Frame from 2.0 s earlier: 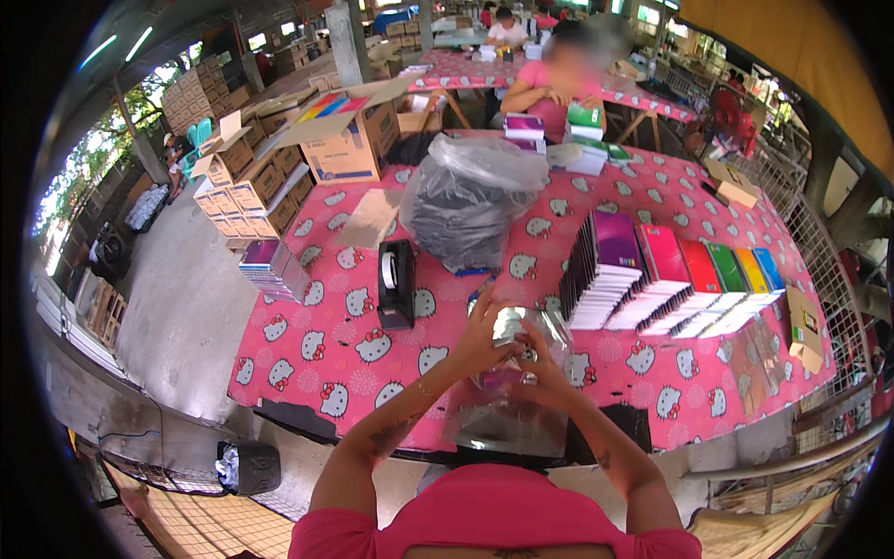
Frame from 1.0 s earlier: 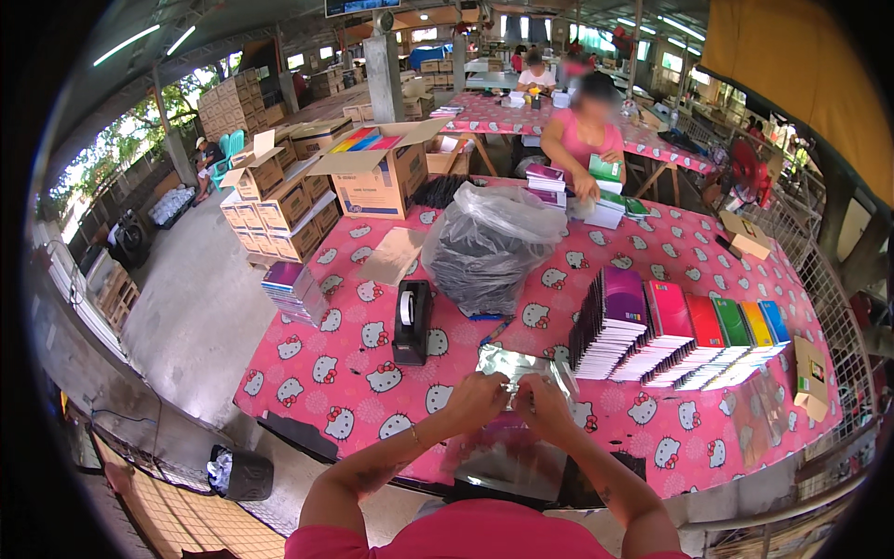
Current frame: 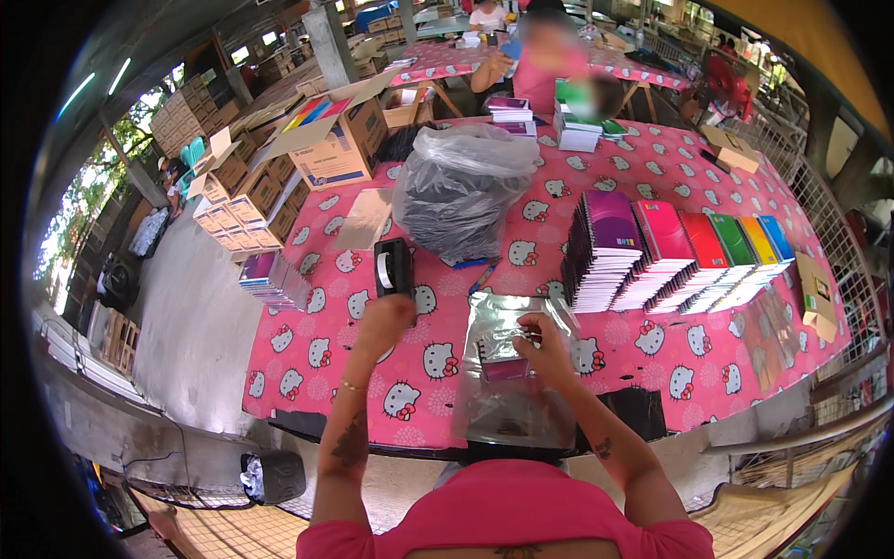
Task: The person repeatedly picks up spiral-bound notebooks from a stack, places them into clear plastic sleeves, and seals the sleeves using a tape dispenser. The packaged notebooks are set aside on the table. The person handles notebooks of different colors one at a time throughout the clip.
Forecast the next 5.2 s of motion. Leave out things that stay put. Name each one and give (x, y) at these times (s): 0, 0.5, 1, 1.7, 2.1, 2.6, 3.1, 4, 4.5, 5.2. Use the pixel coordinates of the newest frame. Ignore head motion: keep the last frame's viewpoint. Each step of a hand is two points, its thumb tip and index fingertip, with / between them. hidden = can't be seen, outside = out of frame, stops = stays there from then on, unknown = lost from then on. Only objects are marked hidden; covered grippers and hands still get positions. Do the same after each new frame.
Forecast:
purple notebook pack in clear plastic sleeve: (504, 356) (503, 351) (528, 352) (513, 374) (505, 376) (507, 378) (517, 369) (519, 371) (517, 356) (516, 368)
left hand: (410, 318)/(405, 313) (496, 329)/(495, 327) (523, 361)/(502, 332) (384, 307)/(383, 308) (387, 322)/(384, 322) (489, 351)/(498, 345) (528, 349)/(535, 337) (512, 373)/(521, 350) (507, 342)/(497, 322) (379, 324)/(378, 323)
right hand: (516, 341)/(523, 322) (509, 341)/(518, 320) (510, 384)/(500, 380) (509, 370)/(512, 344) (500, 377)/(500, 359) (512, 360)/(524, 335) (526, 394)/(522, 368) (533, 373)/(527, 342) (529, 356)/(532, 330) (530, 354)/(534, 333)

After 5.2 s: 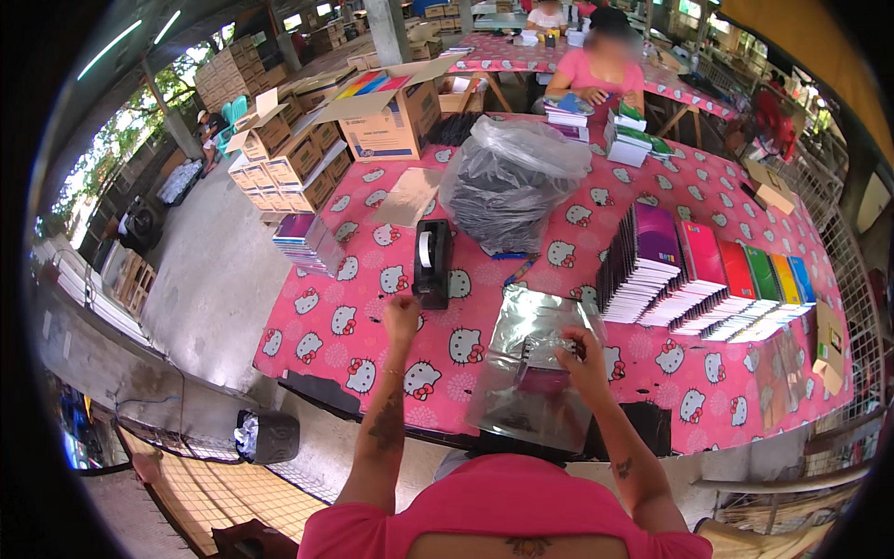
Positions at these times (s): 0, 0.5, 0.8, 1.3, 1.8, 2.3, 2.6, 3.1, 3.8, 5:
purple notebook pack in clear plastic sleeve: (545, 363) (544, 359) (545, 347) (419, 302) (280, 216) (297, 210) stops
blue spiral notebook: (802, 278) (802, 278) (802, 278) (802, 278) (802, 278) (802, 278) (802, 278) (768, 368) (745, 399) hidden
yellow spiral notebook: (785, 278) (785, 278) (785, 278) (785, 278) (785, 278) (785, 278) (785, 278) (783, 320) (733, 388) hidden
red spiral notebook: (736, 270) (736, 270) (736, 270) (736, 270) (736, 270) (736, 270) (736, 270) (736, 270) (738, 293) (734, 417)
pink spiral notebook: (701, 254) (701, 254) (701, 254) (701, 254) (701, 254) (701, 254) (701, 254) (701, 254) (709, 261) (721, 407)
red spiral notebook: hidden hidden hidden hidden hidden hidden hidden hidden (741, 261) (736, 327)
left hand: (410, 300)/(409, 299) (546, 337)/(542, 332) (518, 341)/(525, 333) (406, 315)/(392, 286) (268, 219)/(277, 235) (302, 209)/(297, 211) (716, 310)/(728, 280) (755, 348)/(770, 339) (697, 293)/(714, 265) (714, 290)/(717, 280)
right hand: (556, 353)/(564, 333) (554, 351)/(564, 326) (554, 368)/(577, 330) (463, 338)/(477, 291) (543, 351)/(545, 340) (641, 393)/(655, 378) (774, 339)/(800, 315) (738, 396)/(744, 385) (743, 331)/(749, 315) (724, 373)/(727, 349)

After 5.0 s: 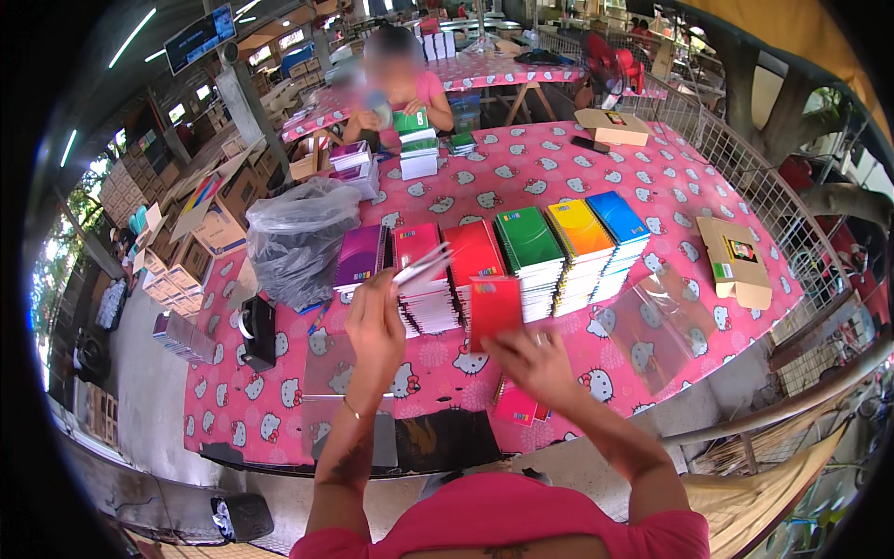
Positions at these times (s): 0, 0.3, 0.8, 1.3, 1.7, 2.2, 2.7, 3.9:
red spiral notebook: (494, 312) (550, 387) (550, 387) hidden hidden hidden hidden hidden
pink spiral notebook: (422, 266) (530, 384) (530, 387) hidden hidden hidden hidden hidden
green spiral notebook: (528, 238) (528, 238) (529, 231) (519, 394) (519, 394) (519, 394) (519, 394) hidden
yellow spiral notebook: (580, 228) (580, 228) (587, 282) (546, 380) (546, 380) (546, 380) (546, 380) hidden
purple spiral notebook: (359, 256) (359, 256) (359, 256) (359, 256) (361, 252) (360, 248) (533, 380) (347, 428)
left hand: (396, 293)/(399, 280) (518, 418)/(522, 401) (517, 269)/(519, 250) (508, 323)/(503, 298) (376, 284)/(377, 264) (366, 270)/(367, 254) (541, 416)/(541, 390) (355, 435)/(339, 395)
right hand: (510, 363)/(493, 339) (566, 383)/(570, 369) (578, 330)/(573, 314) (606, 275)/(611, 241) (582, 299)/(589, 277) (567, 388)/(573, 375) (566, 377)/(560, 375) (343, 433)/(362, 385)

